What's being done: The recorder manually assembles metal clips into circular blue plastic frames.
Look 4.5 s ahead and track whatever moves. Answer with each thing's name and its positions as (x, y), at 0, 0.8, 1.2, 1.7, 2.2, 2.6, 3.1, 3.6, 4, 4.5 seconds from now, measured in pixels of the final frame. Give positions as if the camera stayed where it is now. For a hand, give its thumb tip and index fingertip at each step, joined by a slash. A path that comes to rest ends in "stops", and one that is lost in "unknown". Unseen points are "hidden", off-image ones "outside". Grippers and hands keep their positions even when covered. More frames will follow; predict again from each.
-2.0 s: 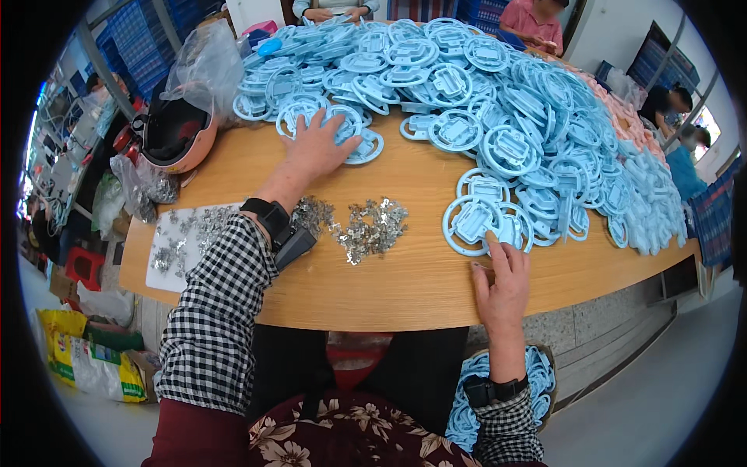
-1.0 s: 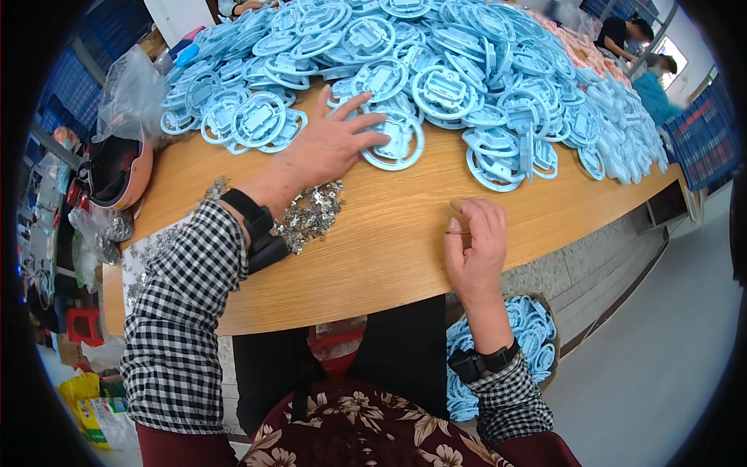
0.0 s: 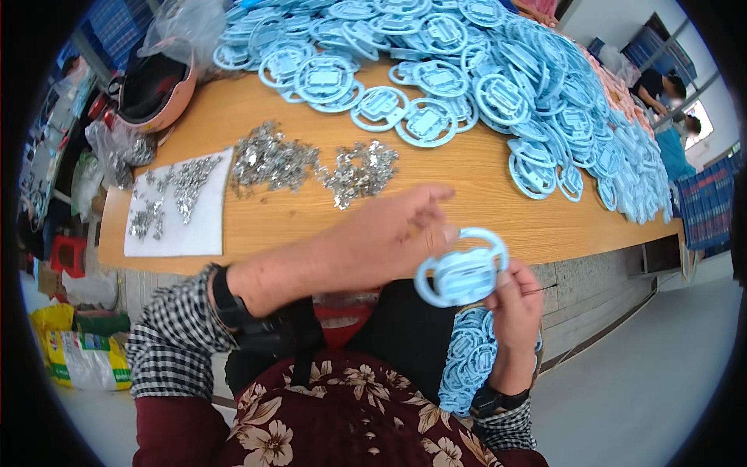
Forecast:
circular blue plastic frame: (462, 269) (308, 290) (302, 289) (314, 288) (315, 286) (319, 267) (327, 267) (328, 267) (326, 277) (314, 262)
small screwdriver: (538, 290) (362, 211) (378, 210) (390, 216) (401, 223) (404, 228) (375, 251) (371, 255) (399, 242) (384, 245)
small metal clip: hidden hidden hidden hidden (381, 210) (358, 232) (349, 246) hidden hidden hidden
left hand: (443, 226)/(447, 211) (308, 259)/(327, 257) (307, 250)/(326, 252) (320, 240)/(337, 250) (316, 242)/(332, 248) (303, 233)/(323, 228) (307, 235)/(321, 221) (309, 238)/(323, 225) (306, 247)/(325, 226) (304, 243)/(330, 232)
right hand: (501, 270)/(494, 264) (360, 211)/(356, 191) (373, 212)/(370, 200) (382, 219)/(382, 208) (380, 220)/(387, 216) (366, 238)/(368, 241) (357, 251)/(358, 243) (367, 259)/(360, 241) (361, 251)/(354, 245) (369, 236)/(357, 223)

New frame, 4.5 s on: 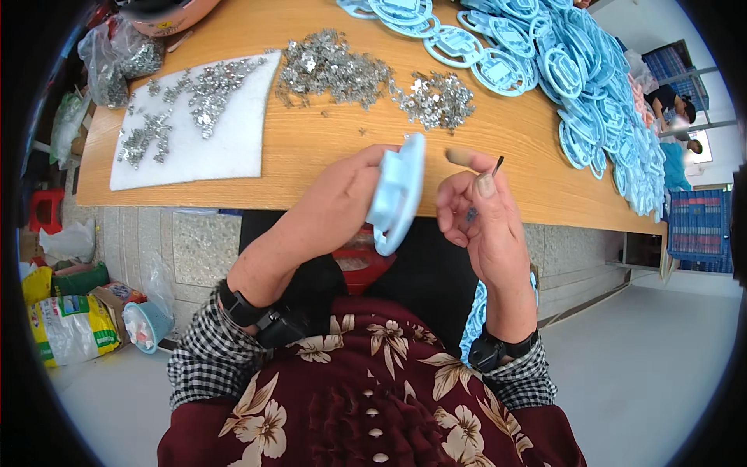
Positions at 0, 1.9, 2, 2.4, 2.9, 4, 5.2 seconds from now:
circular blue plastic frame: (397, 194) (328, 200) (328, 200) (347, 204) (367, 203) (364, 198) (366, 193)
small screwdriver: (488, 183) (416, 133) (412, 133) (408, 125) (396, 167) (418, 142) (419, 144)
small metal clip: hidden hidden hidden hidden (379, 143) (385, 157) (398, 168)
left hand: (388, 170)/(408, 161) (317, 170)/(323, 154) (313, 168)/(319, 154) (346, 161)/(357, 167) (372, 155)/(382, 165) (373, 156)/(366, 164) (355, 154)/(366, 152)
right hand: (477, 171)/(454, 155) (399, 148)/(400, 135) (395, 142)/(398, 128) (390, 140)/(394, 130) (402, 174)/(394, 155) (393, 164)/(396, 170) (404, 179)/(412, 174)

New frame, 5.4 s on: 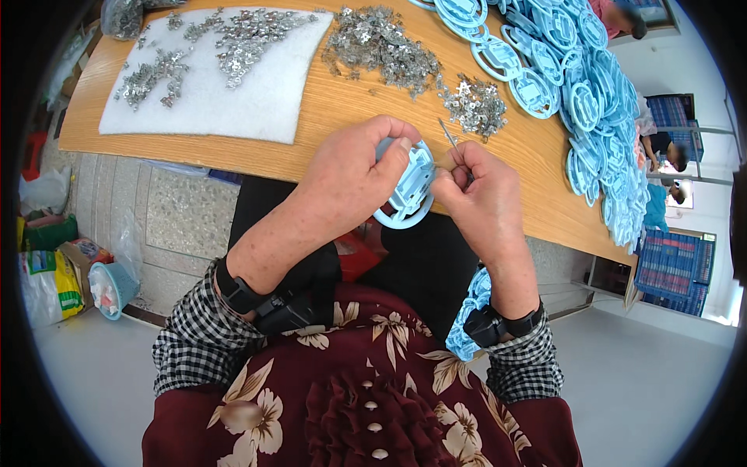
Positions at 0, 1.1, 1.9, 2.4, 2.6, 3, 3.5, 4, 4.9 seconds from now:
circular blue plastic frame: (403, 183) (399, 186) (401, 189) (403, 189) (400, 189) (407, 169) (482, 111) (375, 114) (375, 162)
small screwdriver: (454, 146) (434, 191) (454, 180) (465, 183) (458, 182) (465, 163) (457, 184) (458, 138) (456, 137)
left hand: (405, 143)/(409, 143) (402, 142)/(404, 144) (403, 147)/(405, 145) (402, 147)/(405, 146) (402, 146)/(406, 145) (412, 130)/(417, 130) (463, 144)/(484, 132) (365, 67)/(387, 64) (359, 113)/(381, 108)
right hand: (439, 179)/(448, 177) (438, 204)/(433, 176) (432, 183)/(437, 180) (444, 185)/(449, 175) (435, 187)/(441, 180) (444, 163)/(446, 163) (463, 143)/(434, 143) (443, 146)/(436, 149) (431, 160)/(443, 161)

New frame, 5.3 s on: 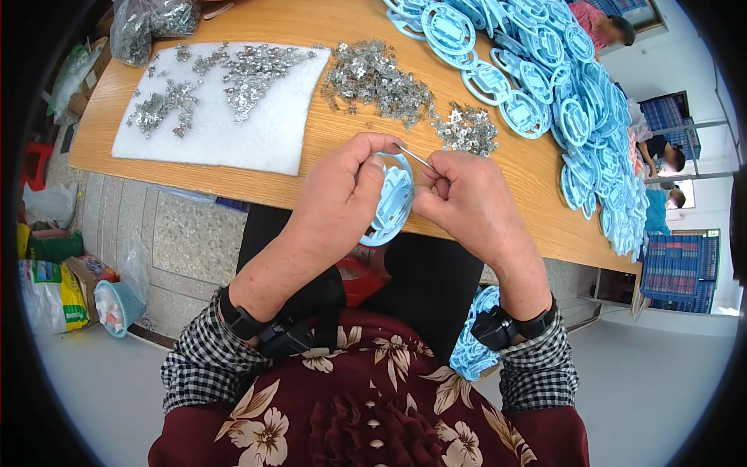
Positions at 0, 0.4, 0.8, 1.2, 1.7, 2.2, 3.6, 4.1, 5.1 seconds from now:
circular blue plastic frame: (384, 198) (386, 203) (395, 207) (410, 222) (412, 228) (388, 212) (325, 211) (283, 224) (278, 227)
small screwdriver: (420, 161) (448, 168) (452, 173) (467, 183) (469, 175) (452, 185) hidden (264, 102) (292, 91)
left hand: (376, 160)/(394, 153) (371, 160)/(391, 154) (378, 160)/(400, 148) (408, 202)/(427, 159) (402, 197)/(418, 180) (405, 185)/(421, 203) (317, 183)/(326, 157) (260, 188)/(283, 168) (262, 161)/(287, 169)
right hand: (422, 192)/(435, 189) (421, 177)/(428, 180) (442, 178)/(429, 189) (447, 189)/(433, 204) (450, 188)/(431, 194) (413, 199)/(414, 177) (373, 130)/(371, 128) (265, 116)/(271, 110) (288, 117)/(300, 112)

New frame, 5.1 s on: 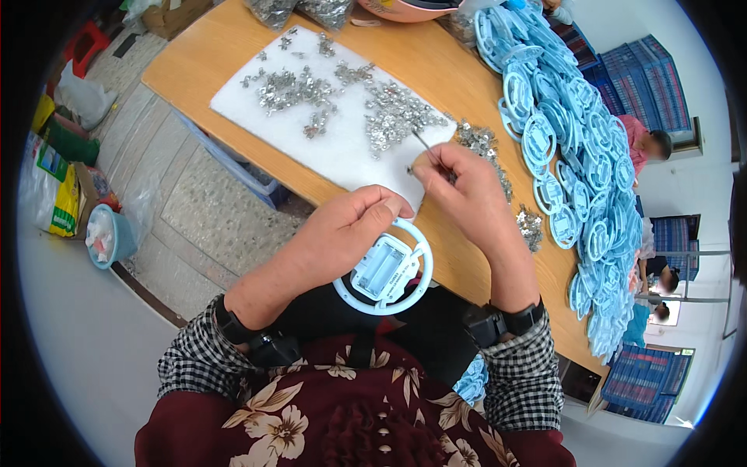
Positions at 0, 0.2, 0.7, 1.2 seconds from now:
circular blue plastic frame: (383, 266) (392, 255) (439, 247) (457, 257)
small screwdriver: (431, 153) (439, 181) (503, 208) (542, 234)
small metal clip: (411, 170) (423, 199) (481, 217) (514, 240)
left hand: (394, 206)/(404, 219) (416, 193)/(417, 212) (475, 216)/(461, 211) (468, 222)/(473, 221)
right hand: (421, 175)/(427, 174) (437, 199)/(445, 196) (490, 221)/(492, 225) (522, 243)/(512, 248)

